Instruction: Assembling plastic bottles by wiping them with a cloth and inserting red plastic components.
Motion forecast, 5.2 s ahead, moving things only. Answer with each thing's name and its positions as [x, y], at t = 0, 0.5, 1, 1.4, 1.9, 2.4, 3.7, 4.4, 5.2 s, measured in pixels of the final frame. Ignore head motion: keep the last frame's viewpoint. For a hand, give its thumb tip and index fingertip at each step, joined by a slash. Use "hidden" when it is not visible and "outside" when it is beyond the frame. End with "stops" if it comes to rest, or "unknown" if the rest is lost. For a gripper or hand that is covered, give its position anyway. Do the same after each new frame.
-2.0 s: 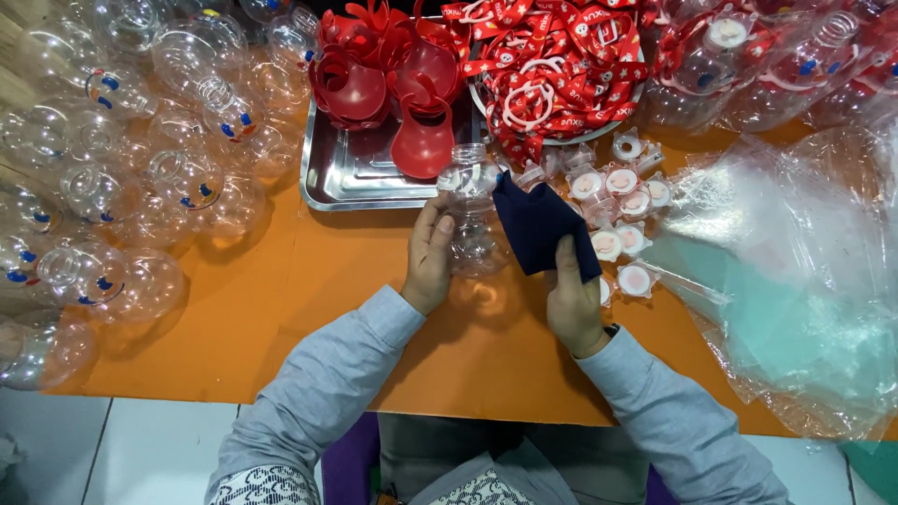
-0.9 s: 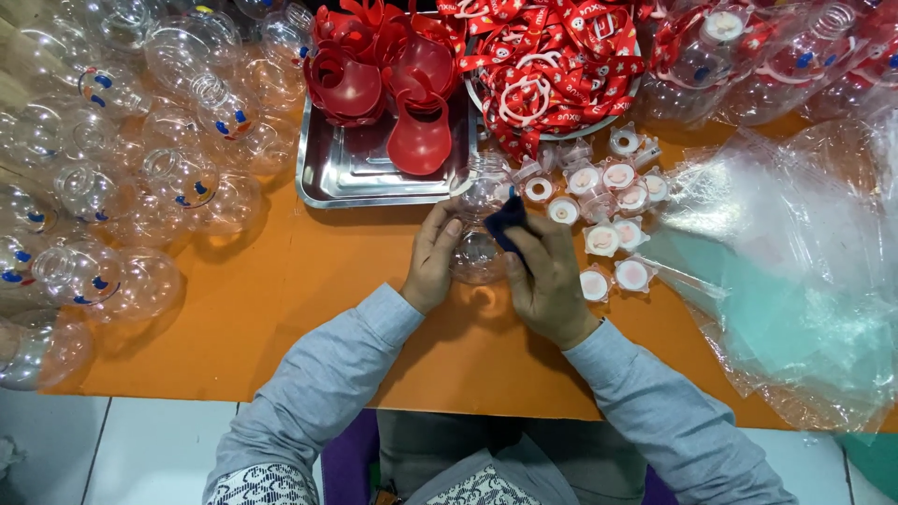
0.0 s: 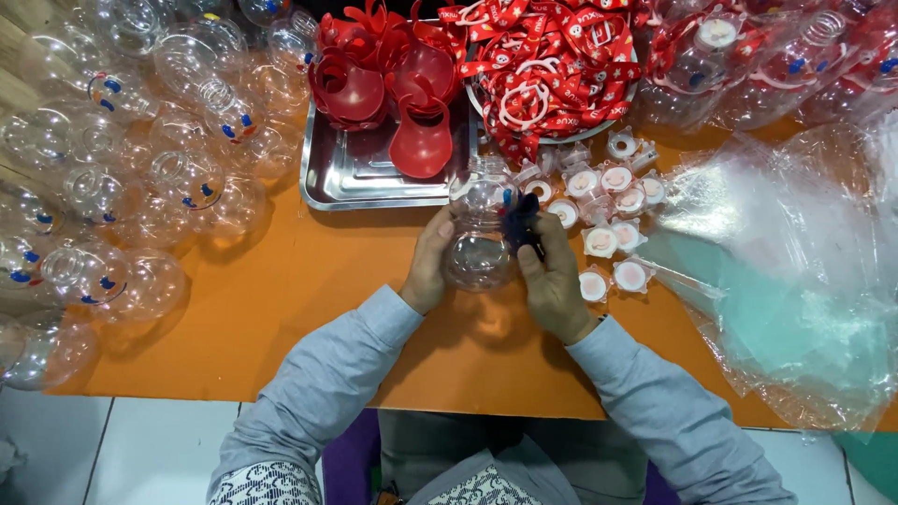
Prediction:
clear snowman-shaped plastic bottle: [480, 227] [482, 237] [495, 229] [500, 225] [482, 231] [504, 222] [465, 223] [484, 250] [474, 239]
navy blue cloth: [522, 224] [525, 233] [537, 230] [513, 238] [516, 238] [541, 222] [503, 213] [509, 233] [507, 238]
left hand: [449, 223]/[482, 209] [429, 235]/[478, 205] [454, 236]/[492, 223] [465, 237]/[489, 211] [435, 247]/[492, 214] [456, 229]/[481, 209] [472, 255]/[467, 208] [456, 271]/[466, 187] [494, 295]/[478, 215]
right hand: [530, 247]/[513, 227] [465, 304]/[506, 229] [478, 287]/[538, 214] [472, 282]/[488, 243] [466, 298]/[510, 250] [483, 291]/[547, 219] [479, 285]/[498, 229] [489, 311]/[518, 203] [506, 265]/[504, 230]

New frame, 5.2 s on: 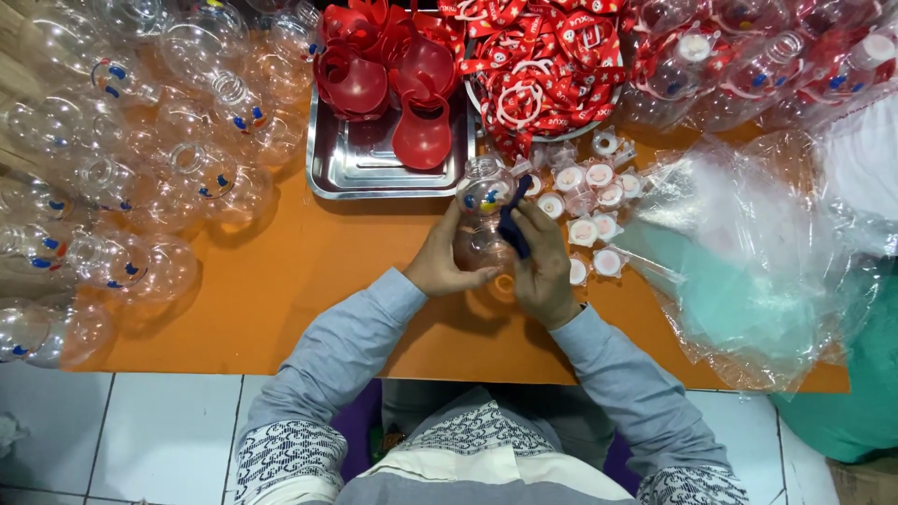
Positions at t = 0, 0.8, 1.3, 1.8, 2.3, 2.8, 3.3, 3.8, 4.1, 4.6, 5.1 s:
clear snowman-shaped plastic bottle: [485, 220] [484, 213] [488, 224] [491, 213] [491, 218] [485, 207] [441, 229] [388, 249] [401, 251] [400, 241] [400, 241]
navy blue cloth: [516, 220] [484, 233] [513, 226] [519, 218] [497, 232] [505, 242] [472, 243] [424, 259] [449, 252] [433, 159] [429, 127]
left hand: [502, 272]/[488, 197] [495, 260]/[476, 207] [500, 286]/[487, 211] [488, 261]/[479, 201] [511, 278]/[475, 193] [502, 253]/[460, 182] [450, 261]/[405, 209] [408, 275]/[346, 233] [412, 295]/[361, 225] [335, 202]/[353, 169] [341, 212]/[364, 182]
right hand: [515, 245]/[513, 212] [473, 270]/[459, 237] [478, 283]/[511, 217] [485, 267]/[523, 212] [531, 237]/[494, 206] [517, 216]/[506, 232] [456, 244]/[464, 246] [411, 262]/[416, 262] [449, 244]/[443, 251] [434, 158]/[440, 144] [436, 132]/[437, 131]

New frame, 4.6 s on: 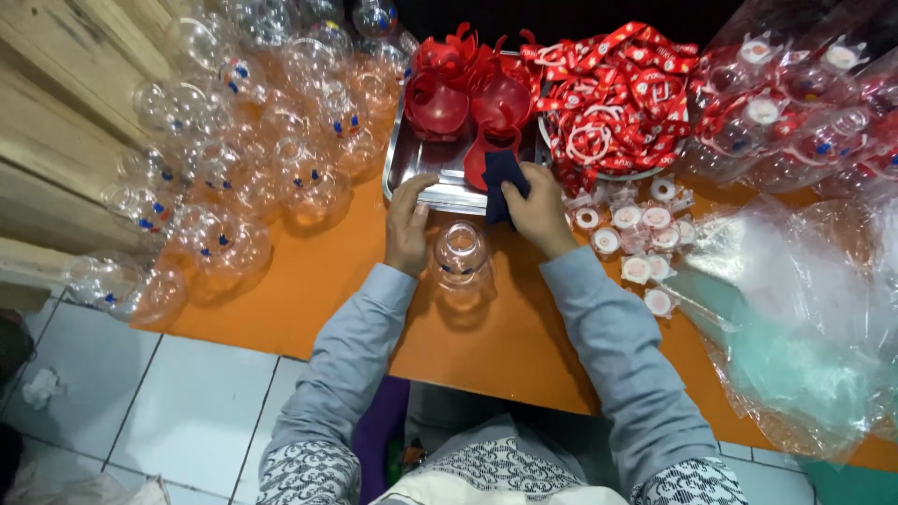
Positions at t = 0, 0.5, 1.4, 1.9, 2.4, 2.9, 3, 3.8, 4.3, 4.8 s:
navy blue cloth: [502, 184] [498, 155] [571, 275] [554, 258] [532, 243] [537, 236] [528, 249] [560, 224] [551, 246] [553, 235]
red plastic cape piece with ring: [488, 159] [482, 164] [539, 290] [561, 249] [532, 255] [532, 254] [530, 252] [549, 250] [548, 253] [547, 267]
left hand: [418, 207]/[436, 181] [422, 217]/[442, 194] [493, 283]/[525, 267] [549, 211]/[573, 226] [517, 208]/[547, 216] [517, 213]/[542, 218] [519, 213]/[544, 219] [536, 206]/[561, 222] [536, 202]/[563, 220] [539, 209]/[560, 224]
right hand: [505, 183]/[510, 170] [505, 161]/[505, 160] [572, 272]/[562, 274] [550, 268]/[548, 258] [539, 258]/[540, 244] [545, 248]/[547, 234] [530, 264]/[526, 247] [566, 233]/[574, 222] [568, 260]/[570, 246] [551, 237]/[556, 225]

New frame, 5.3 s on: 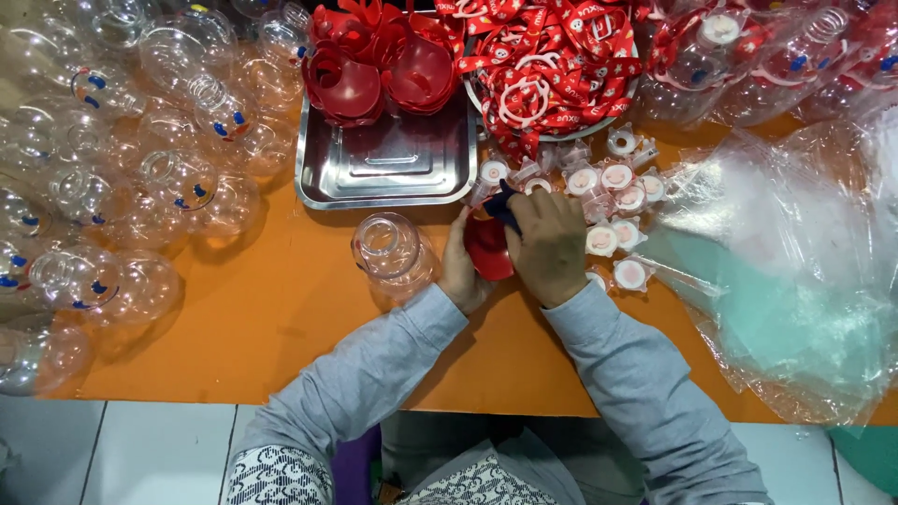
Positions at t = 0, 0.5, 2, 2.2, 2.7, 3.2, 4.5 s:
navy blue cloth: [502, 206] [491, 250] [506, 209] [493, 218] [486, 262] [557, 219] [496, 209]
red plastic cape piece with ring: [487, 244] [487, 239] [495, 246] [488, 249] [499, 236] [521, 226] [483, 229]
left hand: [464, 198]/[492, 209] [467, 201]/[500, 207] [467, 203]/[495, 213] [467, 202]/[497, 209] [471, 209]/[495, 228] [497, 215]/[508, 229] [506, 265]/[511, 267]
right hand: [508, 224]/[511, 205] [511, 264]/[504, 246] [525, 217]/[525, 202] [505, 238]/[503, 218] [474, 296]/[470, 262] [535, 223]/[531, 198] [504, 231]/[480, 191]

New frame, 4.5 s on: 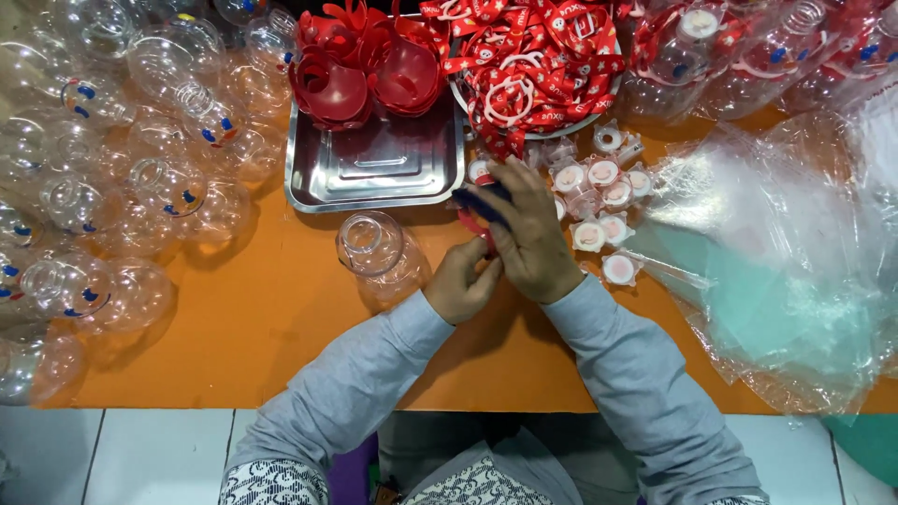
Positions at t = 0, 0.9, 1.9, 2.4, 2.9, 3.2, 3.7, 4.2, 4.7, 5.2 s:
navy blue cloth: [484, 203] [515, 173] [470, 212] [507, 189] [493, 196] [489, 201] [491, 199] [497, 195] [498, 188] [498, 184]
red plastic cape piece with ring: [474, 224] [500, 224] [470, 195] [484, 214] [487, 210] [476, 212] stops
left hand: [498, 259]/[502, 262] [507, 244]/[522, 238] [437, 200]/[462, 192] [491, 225]/[505, 219] [491, 249]/[510, 243] [485, 228]/[500, 210] [496, 228]/[507, 224] [437, 223]/[482, 193] [415, 214]/[486, 190] [416, 212]/[484, 198]
right hand: [492, 225]/[468, 186] [528, 193]/[520, 162] [463, 241]/[453, 198] [511, 215]/[502, 174] [496, 222]/[483, 179] [490, 227]/[477, 179] [492, 220]/[483, 176] [493, 227]/[494, 169] [506, 216]/[496, 169] [510, 211]/[497, 170]

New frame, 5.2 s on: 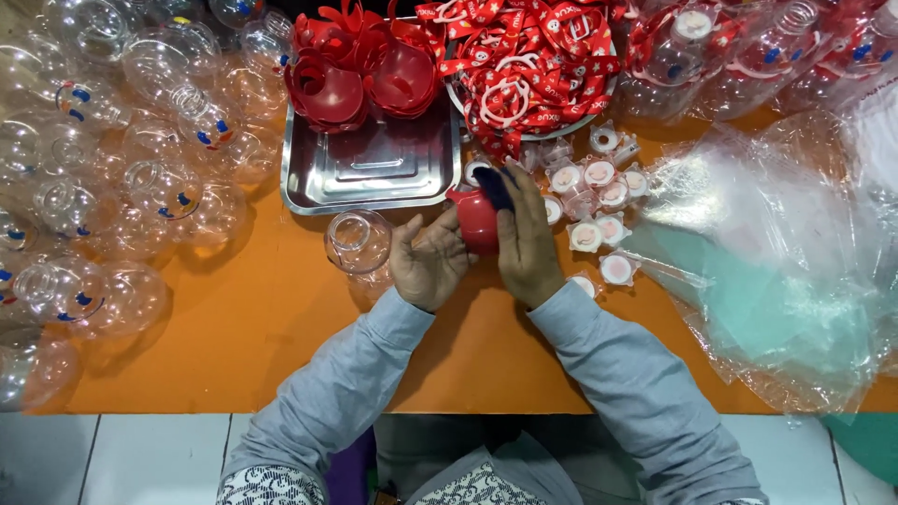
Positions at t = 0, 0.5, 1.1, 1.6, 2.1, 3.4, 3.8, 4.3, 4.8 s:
navy blue cloth: [494, 188] [488, 194] [475, 208] [487, 196] [493, 194] [483, 195] [474, 223] [506, 212] [479, 214]
red plastic cape piece with ring: [477, 220] [475, 223] [483, 223] [476, 226] [480, 225] [478, 226] [465, 209] [477, 218] [492, 245]
left hand: [412, 217]/[481, 202] [479, 253]/[486, 211] [498, 275]/[505, 269] [474, 249]/[481, 221] [470, 258]/[488, 230] [446, 236]/[479, 199] [425, 218]/[459, 207] [463, 213]/[470, 196] [485, 251]/[496, 236]
right hand: [507, 216]/[493, 174] [502, 217]/[487, 182] [496, 225]/[474, 200] [501, 220]/[482, 185] [504, 217]/[490, 178] [495, 220]/[475, 182] [477, 252]/[461, 254] [522, 220]/[514, 241] [498, 221]/[479, 208]

